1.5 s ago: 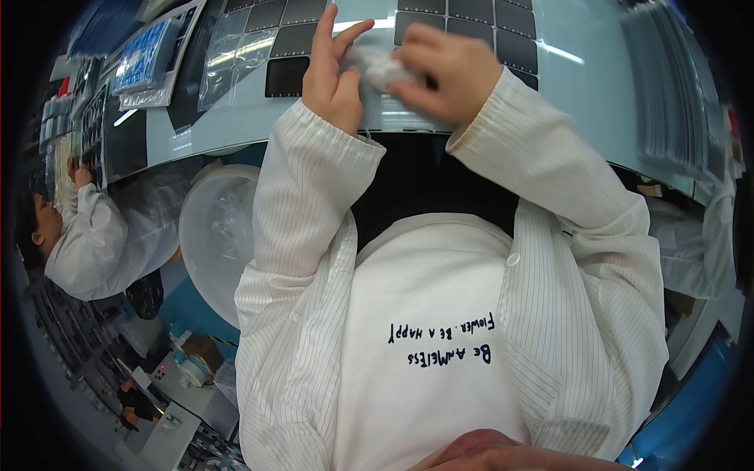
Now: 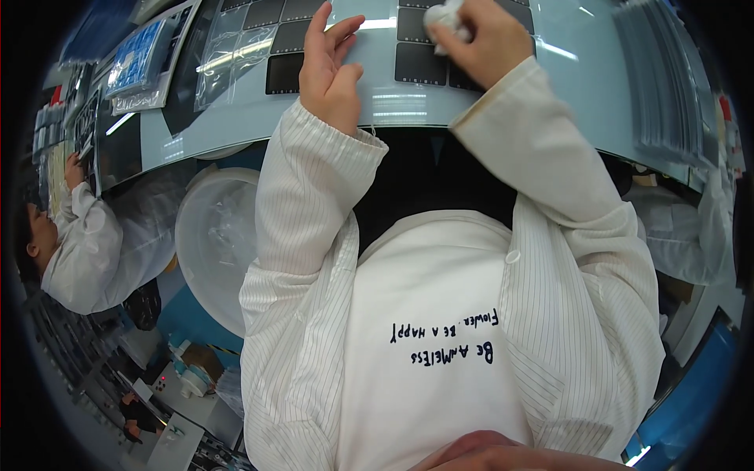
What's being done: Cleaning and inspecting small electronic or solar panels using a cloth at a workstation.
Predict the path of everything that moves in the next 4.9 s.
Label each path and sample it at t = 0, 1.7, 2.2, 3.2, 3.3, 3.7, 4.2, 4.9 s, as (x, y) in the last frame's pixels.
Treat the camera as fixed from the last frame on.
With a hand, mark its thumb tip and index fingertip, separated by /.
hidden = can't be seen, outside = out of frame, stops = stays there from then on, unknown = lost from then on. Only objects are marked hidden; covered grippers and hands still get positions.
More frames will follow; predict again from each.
crumpled white cloth: (445, 22) (517, 79) (526, 65) outside (410, 38) (429, 14) (417, 34) (414, 42)
left hand: (355, 70)/(333, 8) (356, 66)/(343, 21) (341, 65)/(348, 46) (383, 71)/(370, 38) (381, 71)/(369, 39) (384, 69)/(374, 37) stops
right hand: (424, 41)/(448, 33) (514, 86)/(532, 94) (523, 79)/(537, 76) (450, 14)/(467, 4) (423, 43)/(438, 25) (425, 37)/(441, 23) (420, 41)/(436, 25) (418, 56)/(431, 38)

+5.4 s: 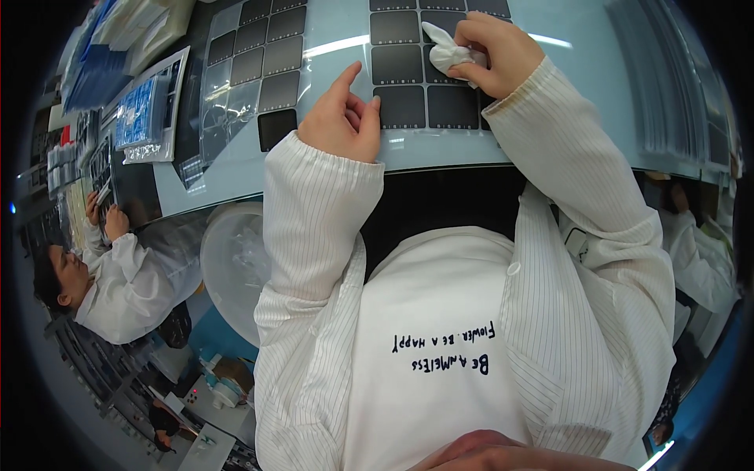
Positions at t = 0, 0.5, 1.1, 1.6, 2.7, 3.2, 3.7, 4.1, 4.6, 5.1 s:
crumpled white cloth: (450, 53) (427, 62) (410, 48) (463, 107) (443, 128) (429, 108) (444, 16) (392, 21) (348, 16) outside
clear sheet of fifteen black panels: (444, 27) (444, 27) (444, 27) (436, 90) (432, 92) (431, 91) (434, 90) stops
left hand: (373, 107)/(356, 71) (372, 105)/(350, 66) (369, 106)/(349, 68) (358, 186)/(353, 132) (348, 194)/(340, 133) (351, 195)/(340, 133) (358, 195)/(350, 131) (362, 193)/(353, 128) (363, 188)/(355, 124) (363, 184)/(358, 121)
right hand: (451, 70)/(466, 53) (433, 77)/(441, 56) (396, 68)/(402, 46) (475, 137)/(485, 113) (471, 149)/(467, 123) (450, 127)/(451, 103) (458, 43)/(468, 25) (411, 44)/(419, 23) (357, 35)/(366, 12) (382, 2)/outside

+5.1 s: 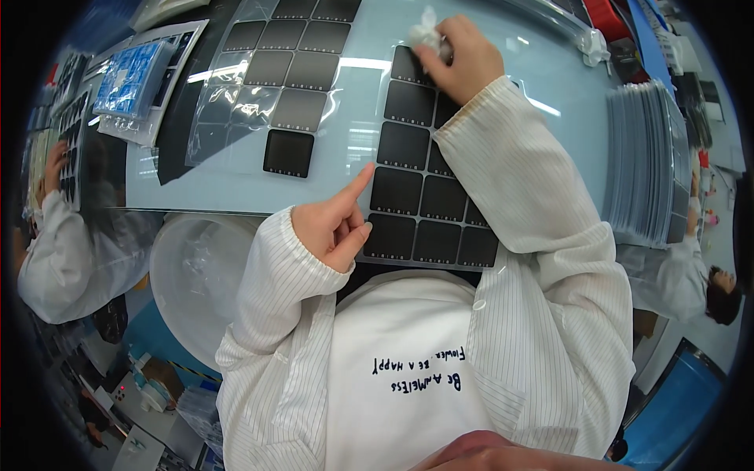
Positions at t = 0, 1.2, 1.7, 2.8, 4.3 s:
crumpled white cloth: (429, 35) (587, 131) stops
clear sheet of fifteen black panels: (452, 157) (458, 167) (573, 159) (681, 169) (686, 170)
clear sheet of fifteen black panels: hidden hidden outside outside (459, 185)
left hand: (358, 231)/(366, 167) (393, 268)/(421, 226) (398, 225)/(413, 191) (422, 179)/(431, 162) (307, 102)/(380, 102)
right hand: (418, 52)/(441, 37) (469, 282)/(460, 270) (621, 243)/(615, 231) (692, 223)/(683, 232) (527, 177)/(513, 163)

